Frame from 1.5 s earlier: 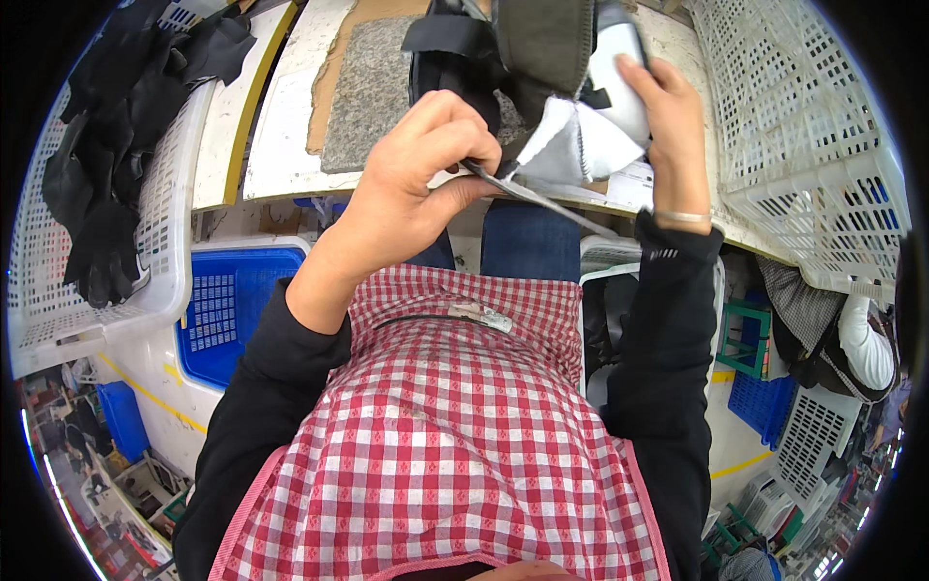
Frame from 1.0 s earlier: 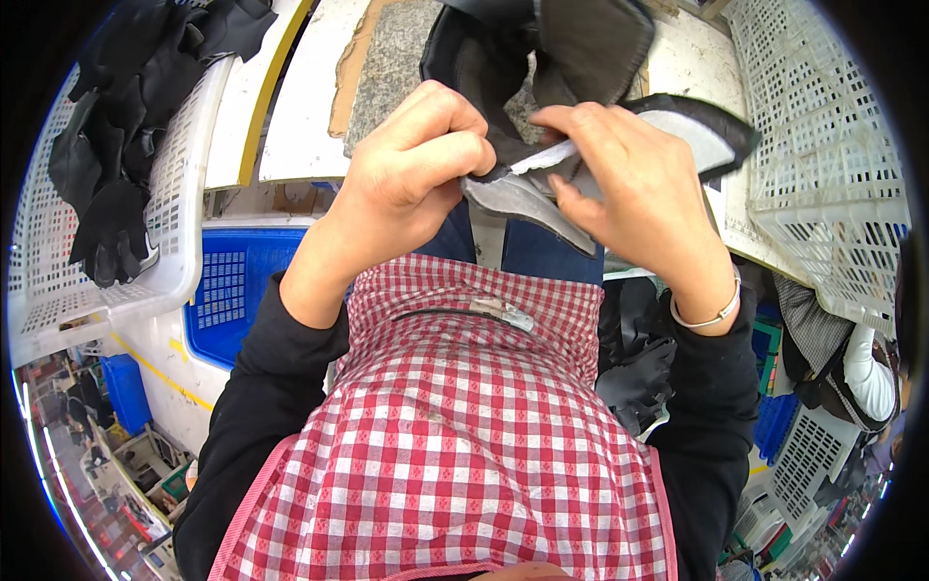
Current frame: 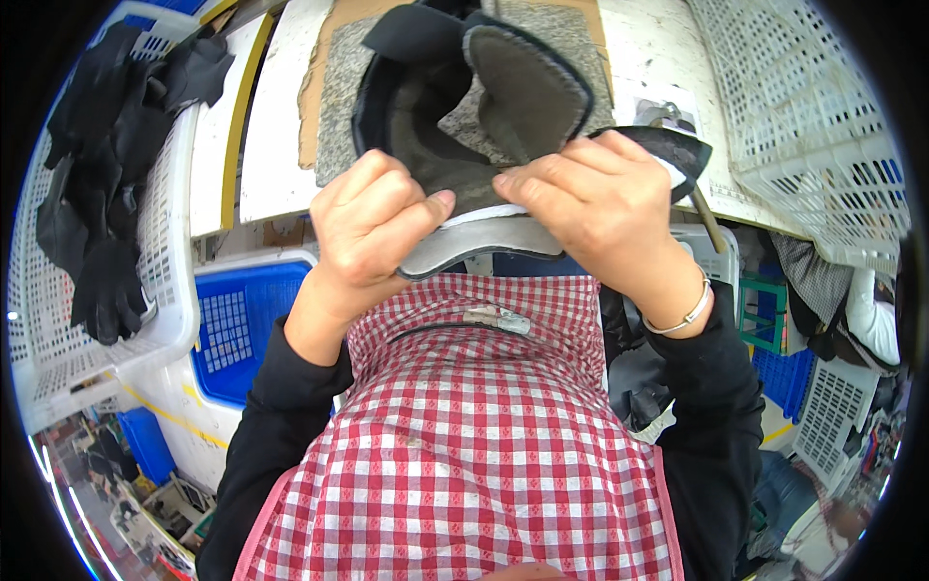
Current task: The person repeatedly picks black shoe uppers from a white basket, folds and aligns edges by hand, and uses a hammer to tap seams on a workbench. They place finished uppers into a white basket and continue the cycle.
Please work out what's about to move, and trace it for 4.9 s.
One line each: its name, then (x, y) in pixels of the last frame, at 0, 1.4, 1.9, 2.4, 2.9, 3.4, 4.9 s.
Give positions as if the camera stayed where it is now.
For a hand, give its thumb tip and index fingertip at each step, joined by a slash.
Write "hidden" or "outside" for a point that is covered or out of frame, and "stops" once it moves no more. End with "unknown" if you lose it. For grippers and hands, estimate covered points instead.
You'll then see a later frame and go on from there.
black leather shoe upper: (486, 138) (502, 63) (487, 65) (486, 51) (482, 44) (503, 53) (444, 135)
right hand: (528, 205)/(517, 187) (555, 68)/(540, 70) (537, 82)/(531, 94) (580, 55)/(577, 60) (543, 85)/(538, 84) (567, 72)/(562, 84) (524, 138)/(510, 146)

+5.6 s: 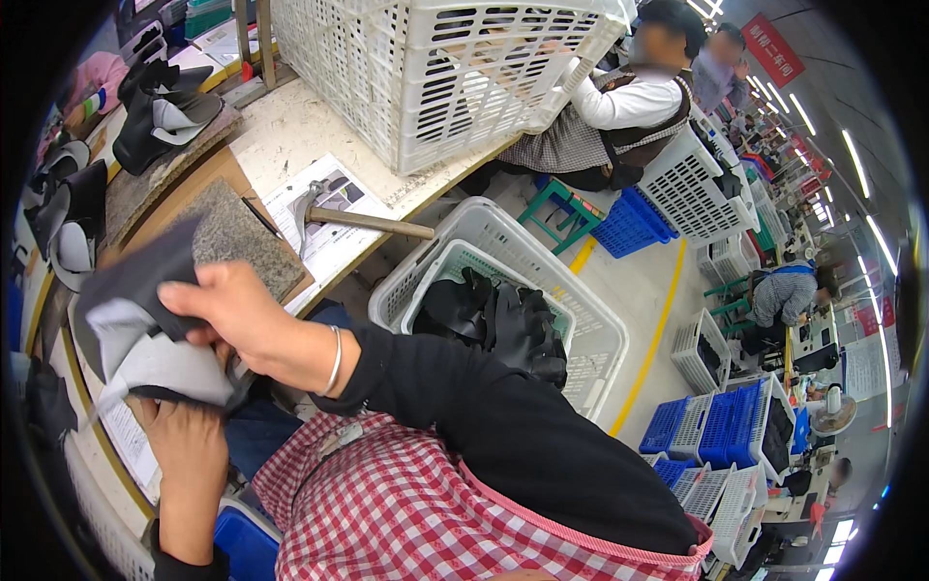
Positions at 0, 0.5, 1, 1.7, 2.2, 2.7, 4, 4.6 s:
black leather shoe upper: (152, 320) (168, 300) (164, 320) (176, 349) (180, 352) (194, 415) (299, 394) (312, 390)
left hand: (204, 393)/(208, 345) (218, 396)/(215, 388) (243, 413)/(239, 370) (180, 378)/(193, 368) (180, 382)/(195, 365) (147, 464)/(154, 453) (293, 455)/(294, 458) (296, 459)/(295, 447)
right hand: (170, 295)/(184, 313) (207, 292)/(203, 303) (203, 302)/(220, 316) (206, 317)/(208, 319) (200, 331)/(198, 328) (229, 407)/(225, 395) (312, 463)/(316, 456) (304, 461)/(303, 458)

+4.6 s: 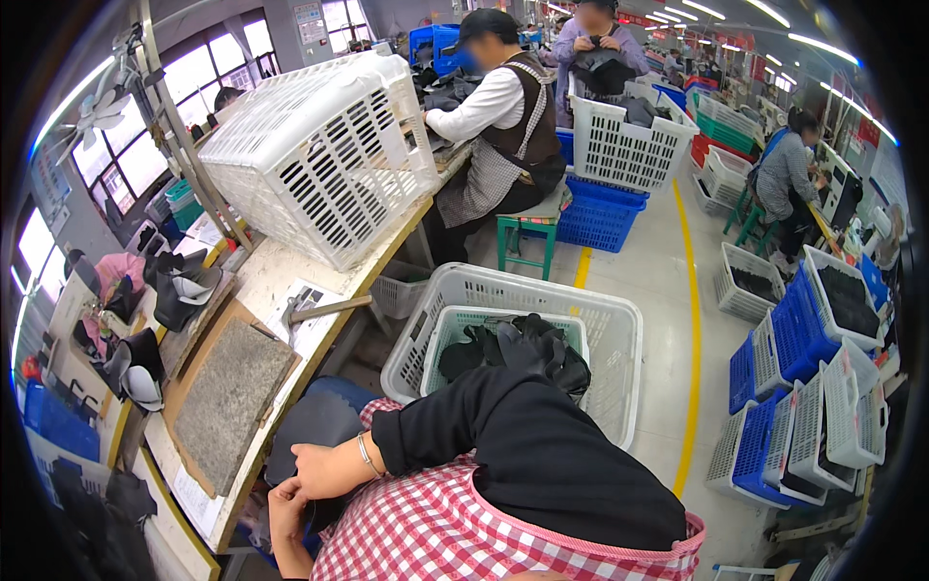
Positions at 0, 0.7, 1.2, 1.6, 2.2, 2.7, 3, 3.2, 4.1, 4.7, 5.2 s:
black leather shoe upper: (316, 433) (311, 454) (313, 454) (313, 454) (301, 454) (293, 459) (305, 458) stops
left hand: (312, 488)/(313, 481) (326, 477)/(327, 470) (326, 476)/(326, 463) (326, 477)/(327, 465) (311, 467)/(312, 463) (269, 466)/(279, 461) (288, 465)/(294, 452) (287, 465)/(293, 452) (292, 463)/(283, 454) (295, 465)/(280, 465) (299, 459)/(290, 449)
right hand: (320, 490)/(321, 490) (336, 470)/(337, 459) (334, 463)/(344, 456) (337, 463)/(343, 455) (313, 442)/(304, 430) (315, 450)/(320, 441) (317, 455)/(320, 451) (313, 456)/(316, 453) (312, 454)/(313, 442) (307, 464)/(317, 442) (311, 456)/(316, 443)

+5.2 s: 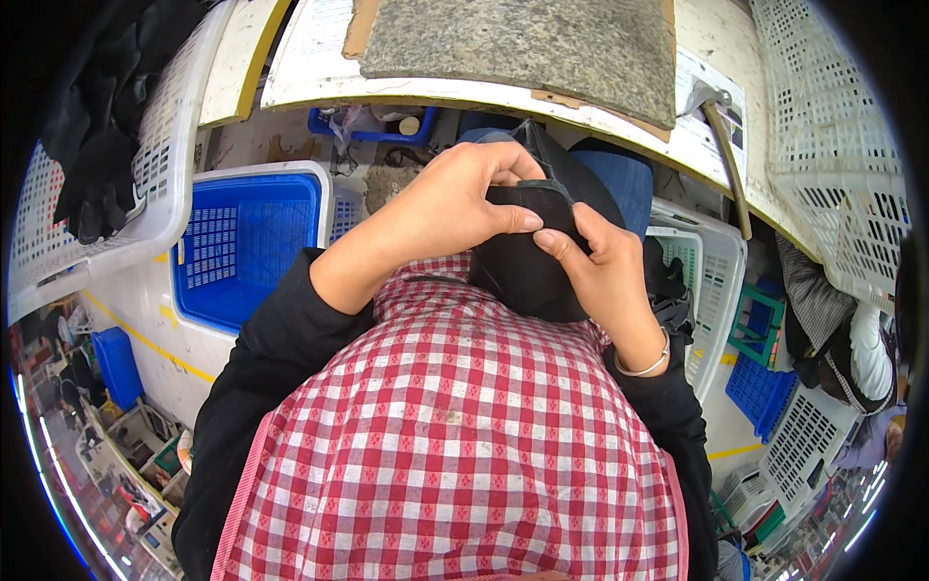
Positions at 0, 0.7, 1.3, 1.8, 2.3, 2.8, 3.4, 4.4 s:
black leather shoe upper: (537, 225) (544, 244) (366, 237) (526, 208) (521, 185) (536, 161) (549, 173) (513, 183)
left hand: (527, 219)/(534, 192) (540, 233)/(555, 172) (363, 12)/(348, 68) (505, 127)/(534, 134) (456, 117)/(470, 125) (429, 208)/(461, 169) (513, 226)/(533, 205) (484, 248)/(502, 228)
right hand: (539, 235)/(561, 231) (558, 201)/(549, 191) (618, 172)/(627, 95) (609, 236)/(605, 207) (580, 247)/(608, 132) (609, 214)/(601, 188) (623, 275)/(648, 266) (584, 256)/(596, 233)

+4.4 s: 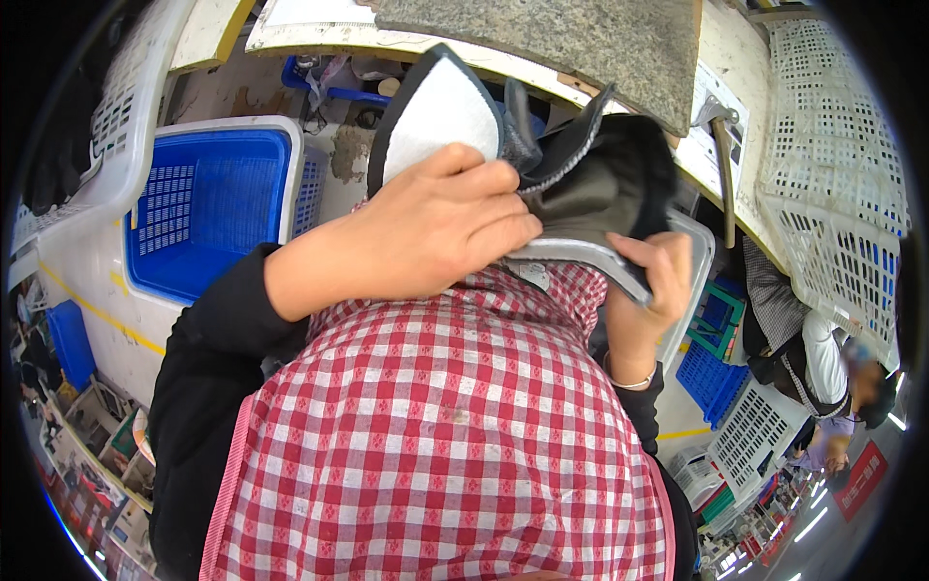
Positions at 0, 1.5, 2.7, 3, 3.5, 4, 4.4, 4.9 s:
black leather shoe upper: (537, 167) (525, 194) (518, 199) (505, 206) (515, 201) stops
left hand: (500, 234)/(524, 215) (541, 169)/(544, 153) (529, 163)/(533, 153) (554, 173)/(540, 169) (521, 181)/(533, 179) stops
right hand: (594, 251)/(613, 231) (540, 211)/(551, 202) (544, 209)/(549, 188) (542, 215)/(548, 204) (553, 207)/(568, 187) (554, 209)/(583, 198) (552, 197)/(580, 185) (553, 198)/(579, 182)

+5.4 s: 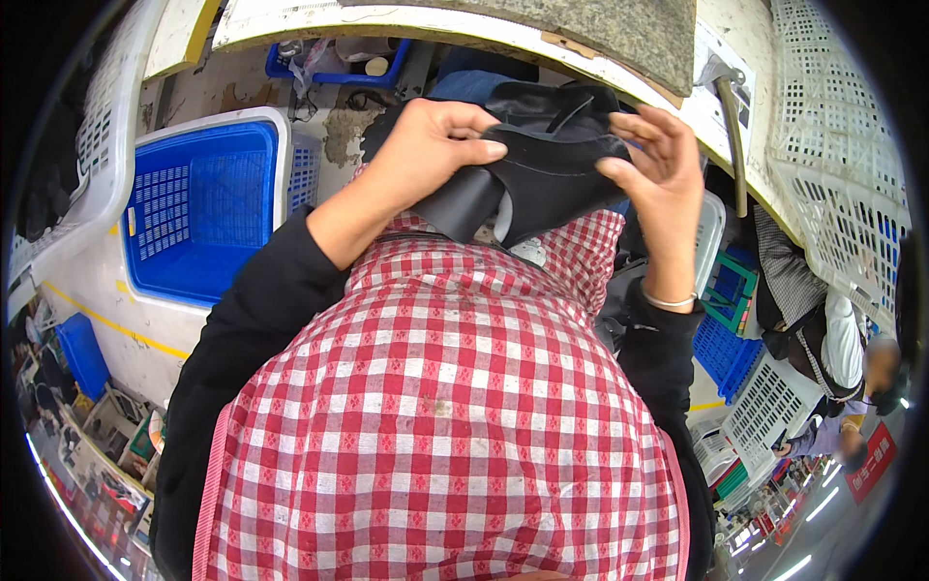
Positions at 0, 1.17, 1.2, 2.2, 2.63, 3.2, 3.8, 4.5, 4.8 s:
black leather shoe upper: (515, 163) (513, 164) (513, 164) (518, 168) (499, 177) (510, 167) (521, 158) (553, 190) (514, 195)
left hand: (501, 154)/(509, 142) (511, 178)/(527, 157) (510, 177)/(527, 156) (543, 141)/(542, 133) (561, 88)/(553, 94) (524, 161)/(525, 154) (523, 172)/(532, 154) (556, 219)/(549, 193) (583, 169)/(546, 169)
right hand: (588, 155)/(621, 115) (577, 171)/(602, 153) (575, 172)/(601, 152) (556, 171)/(569, 152) (539, 164)/(554, 155) (558, 180)/(572, 169) (544, 187)/(569, 175) (569, 232)/(592, 207) (557, 210)/(572, 180)

